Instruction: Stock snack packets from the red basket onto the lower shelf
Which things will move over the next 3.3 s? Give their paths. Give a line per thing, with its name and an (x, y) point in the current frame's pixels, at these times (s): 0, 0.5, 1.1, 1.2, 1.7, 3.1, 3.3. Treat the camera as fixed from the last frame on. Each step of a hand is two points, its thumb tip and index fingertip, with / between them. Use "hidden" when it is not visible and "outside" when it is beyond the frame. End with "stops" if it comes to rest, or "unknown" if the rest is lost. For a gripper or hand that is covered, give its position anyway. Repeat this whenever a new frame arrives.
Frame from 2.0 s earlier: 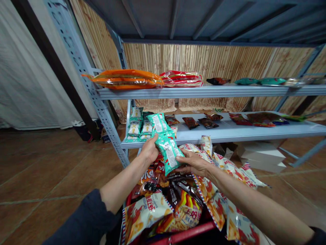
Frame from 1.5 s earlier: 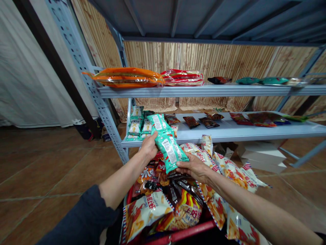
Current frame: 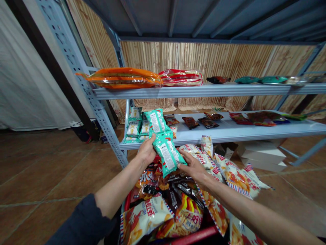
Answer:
teal snack packets: (163, 142) (163, 142) (162, 137) (162, 135) (161, 132) (166, 151) (166, 148)
left hand: (157, 134)/(160, 134) (159, 134)/(161, 134) (159, 135)/(161, 133) (159, 135)/(161, 133) (161, 137)/(163, 136) (162, 142)/(163, 141) (162, 140)/(163, 139)
right hand: (178, 165)/(177, 151) (176, 163)/(170, 149) (170, 162)/(168, 144) (169, 162)/(166, 143) (167, 157)/(164, 139) (168, 141)/(167, 141) (168, 139)/(167, 139)

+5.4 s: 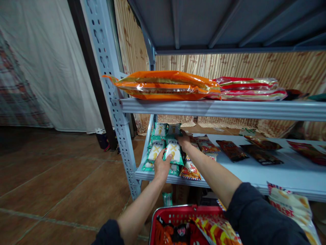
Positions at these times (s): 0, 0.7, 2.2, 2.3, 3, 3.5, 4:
left hand: (172, 154)/(166, 149) (169, 157)/(164, 153) (171, 155)/(168, 146) (172, 155)/(168, 146) (169, 161)/(165, 149) (164, 172)/(166, 162) (188, 206)/(196, 204)
right hand: (175, 137)/(177, 131) (169, 138)/(171, 133) (168, 136)/(172, 132) (168, 136)/(172, 132) (167, 137)/(171, 133) (177, 134)/(177, 132) unknown

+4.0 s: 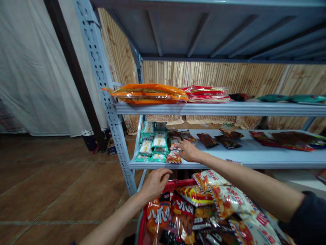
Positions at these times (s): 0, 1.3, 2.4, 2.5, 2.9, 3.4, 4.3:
small white shrimp snack packet: hidden (253, 209) (253, 209) (253, 209) (253, 209) (253, 209) (260, 206)
left hand: (168, 175)/(174, 174) (192, 201)/(195, 187) (217, 198)/(219, 193) (210, 194)/(211, 189) (202, 196)/(206, 192) (219, 201)/(225, 195) (228, 210)/(230, 198)

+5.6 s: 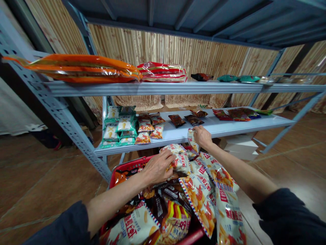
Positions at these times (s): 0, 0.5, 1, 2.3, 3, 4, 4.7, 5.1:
small white shrimp snack packet: (181, 161) (178, 155) (175, 149) (161, 159) (154, 160) (145, 161) (147, 162) (148, 162)
left hand: (171, 168)/(178, 159) (169, 162)/(175, 152) (163, 156)/(167, 145) (159, 166)/(160, 161) (152, 165)/(153, 161) (142, 147)/(146, 147) (142, 143)/(145, 145) (142, 142)/(148, 144)
right hand: (196, 133)/(193, 130) (192, 137)/(193, 134) (190, 134)/(192, 130) (167, 142)/(168, 147) (167, 144)/(169, 145) (160, 167)/(156, 158) (162, 167)/(159, 157) (164, 166)/(160, 156)

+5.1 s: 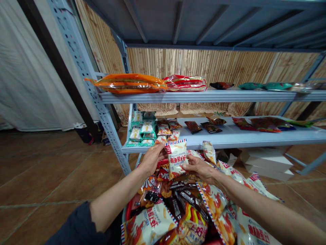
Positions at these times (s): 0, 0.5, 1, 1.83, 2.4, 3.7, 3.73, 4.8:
small white shrimp snack packet: (177, 159) (179, 157) (179, 156) (180, 153) (177, 150) (177, 149) (177, 149) (180, 151)
left hand: (166, 143)/(170, 145) (175, 154)/(176, 151) (174, 157)/(176, 154) (177, 163)/(176, 158) (173, 162)/(172, 156) (174, 159)/(173, 159) (174, 159)/(172, 160) (176, 157)/(173, 159)
right hand: (184, 167)/(179, 157) (185, 165)/(181, 158) (185, 163)/(182, 157) (185, 158)/(182, 153) (185, 163)/(181, 152) (186, 159)/(186, 157) (185, 159)/(186, 157) (180, 164)/(183, 162)

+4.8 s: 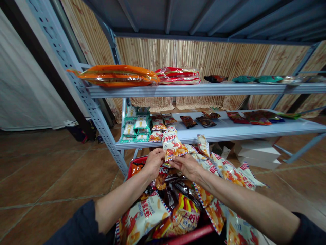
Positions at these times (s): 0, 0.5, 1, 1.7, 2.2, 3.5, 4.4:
small white shrimp snack packet: (173, 145) (172, 146) (170, 145) (170, 142) (173, 144) (165, 144) (168, 146)
left hand: (169, 151)/(166, 153) (168, 151)/(164, 153) (167, 152)/(164, 153) (167, 150)/(164, 150) (168, 153)/(166, 152) (166, 149)/(165, 141) (157, 138)/(159, 139)
right hand: (172, 157)/(176, 156) (175, 155)/(179, 157) (180, 152)/(182, 153) (179, 153)/(182, 152) (180, 147)/(177, 148) (174, 152)/(176, 147) (174, 160)/(176, 153)

